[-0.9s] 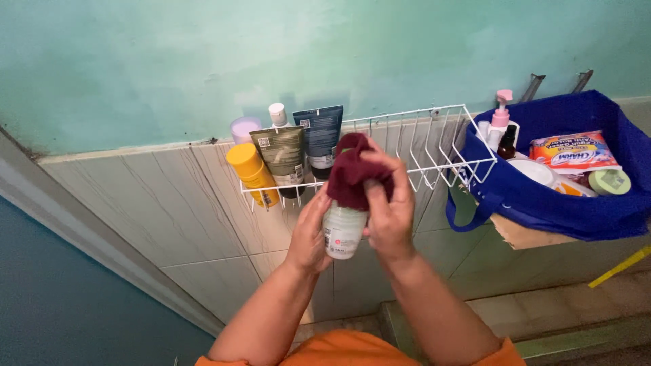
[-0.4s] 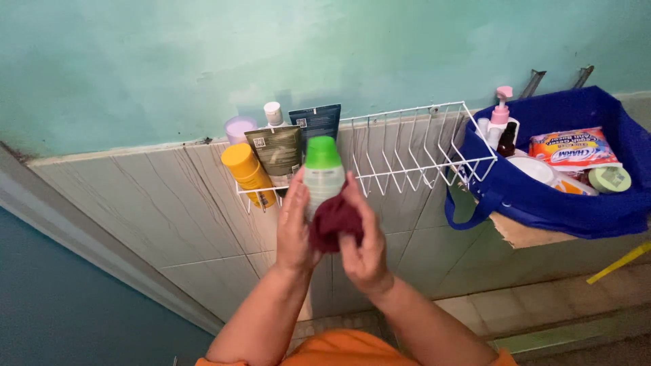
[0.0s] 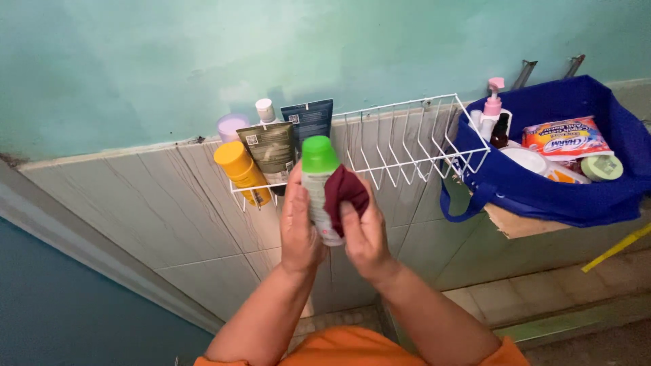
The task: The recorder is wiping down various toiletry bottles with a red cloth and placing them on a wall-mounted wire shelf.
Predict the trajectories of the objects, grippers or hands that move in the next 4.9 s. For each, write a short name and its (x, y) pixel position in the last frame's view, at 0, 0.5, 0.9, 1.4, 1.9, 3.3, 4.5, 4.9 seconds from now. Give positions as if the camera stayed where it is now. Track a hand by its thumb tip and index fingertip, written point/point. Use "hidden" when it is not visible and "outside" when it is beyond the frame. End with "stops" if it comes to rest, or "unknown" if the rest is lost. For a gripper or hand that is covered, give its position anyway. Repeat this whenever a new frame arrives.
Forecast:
pale bottle with green cap: (321, 190) (339, 170) (336, 120) (332, 109) (315, 135) (314, 136) stops
dark red cloth: (346, 197) (357, 147) (348, 105) (346, 96) (325, 131) (322, 147) (325, 147) (330, 147)
olive green tube: (271, 155) (271, 155) (271, 155) (259, 145) (284, 154) hidden (261, 136) hidden
left hand: (299, 189)/(313, 157) (321, 163)/(328, 134) (319, 122)/(320, 86) (319, 116)/(316, 73) (281, 131)/(283, 101) (299, 149)/(306, 116) (300, 144)/(305, 102) (301, 148)/(309, 105)
right hand: (345, 202)/(340, 174) (351, 145)/(350, 109) (338, 107)/(339, 54) (335, 95)/(340, 49) (320, 132)/(322, 91) (321, 142)/(318, 114) (321, 146)/(312, 116) (329, 145)/(317, 116)

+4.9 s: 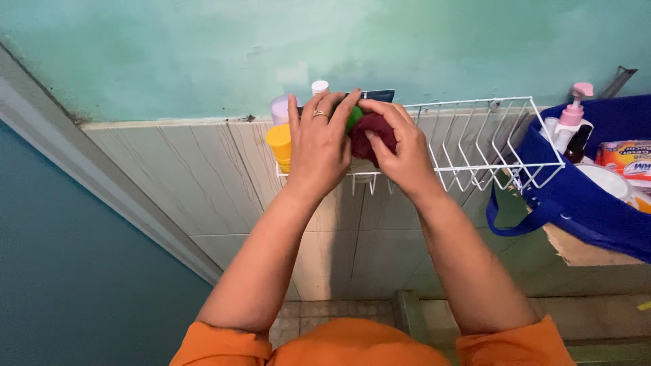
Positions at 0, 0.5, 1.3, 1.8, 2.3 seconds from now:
pale bottle with green cap: (355, 126) (356, 130) (339, 122) (341, 147) (344, 172)
dark red cloth: (372, 136) (373, 141) (358, 138) (359, 142) (353, 144)
left hand: (342, 135)/(356, 90) (344, 139)/(355, 104) (337, 135)/(354, 103) (336, 133)/(351, 106) (332, 139)/(341, 112)
right hand: (371, 134)/(364, 102) (367, 141)/(367, 110) (350, 141)/(359, 103) (351, 139)/(358, 104) (349, 144)/(348, 106)

